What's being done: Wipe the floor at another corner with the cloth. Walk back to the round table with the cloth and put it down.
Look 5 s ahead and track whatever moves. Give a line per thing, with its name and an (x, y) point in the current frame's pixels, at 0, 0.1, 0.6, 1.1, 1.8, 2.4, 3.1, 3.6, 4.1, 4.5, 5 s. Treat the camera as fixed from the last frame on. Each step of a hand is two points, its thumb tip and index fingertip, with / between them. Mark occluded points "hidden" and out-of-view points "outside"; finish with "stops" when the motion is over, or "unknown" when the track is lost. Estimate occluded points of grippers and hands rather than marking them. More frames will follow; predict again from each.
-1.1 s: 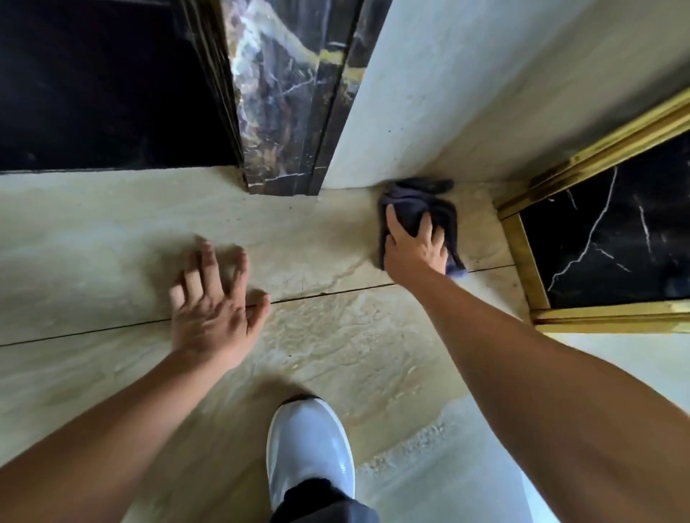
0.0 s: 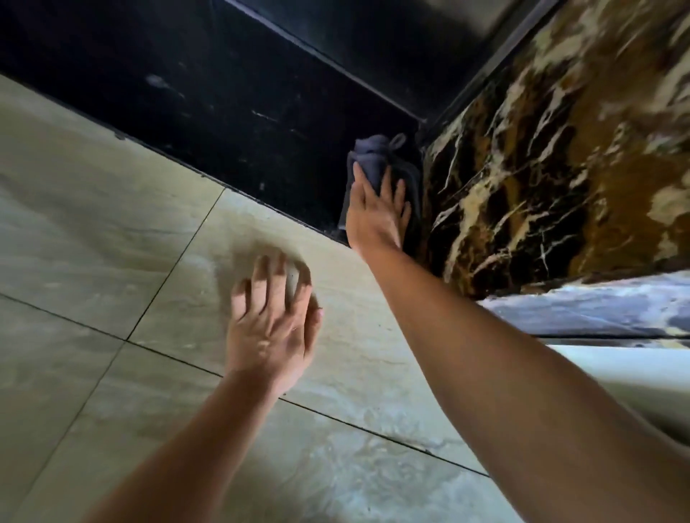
dark blue-gray cloth: (379, 179) (373, 226) (376, 178) (374, 180) (372, 190) (365, 135) (492, 377) hidden hidden hidden hidden
left hand: (310, 309)/(295, 274) (310, 309)/(297, 269) (313, 314)/(303, 270) (314, 314)/(301, 270) (313, 313)/(302, 273) (314, 313)/(303, 272) (316, 327)/(303, 279) unknown
right hand: (357, 188)/(361, 163) (356, 249)/(363, 212) (344, 189)/(356, 163) (345, 189)/(361, 163) (335, 195)/(349, 167) (332, 149)/(342, 126) (472, 402)/(474, 377) unknown

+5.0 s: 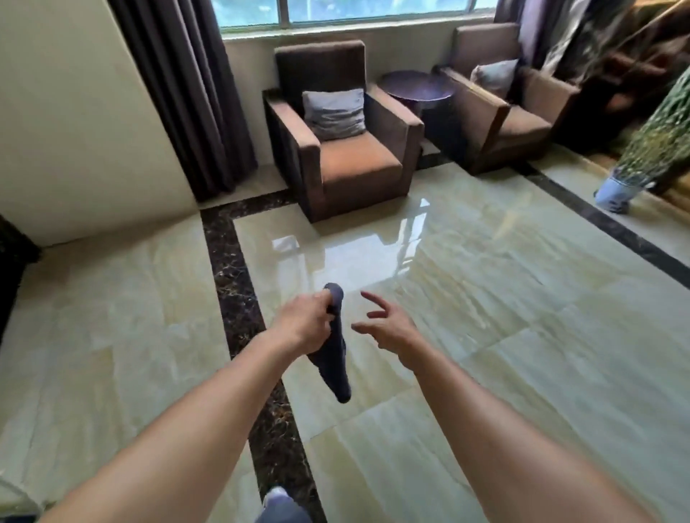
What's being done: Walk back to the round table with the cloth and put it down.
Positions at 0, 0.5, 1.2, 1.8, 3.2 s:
dark blue-gray cloth: (333, 343) (415, 208) (486, 101) (485, 78) (420, 88)
left hand: (330, 310)/(330, 310) (424, 191)/(424, 194) (481, 99)/(478, 95) (472, 75)/(471, 77) (425, 90)/(422, 94)
right hand: (349, 325)/(359, 292) (439, 201)/(442, 198) (492, 102)/(498, 98) (492, 75)/(493, 73) (435, 87)/(428, 92)

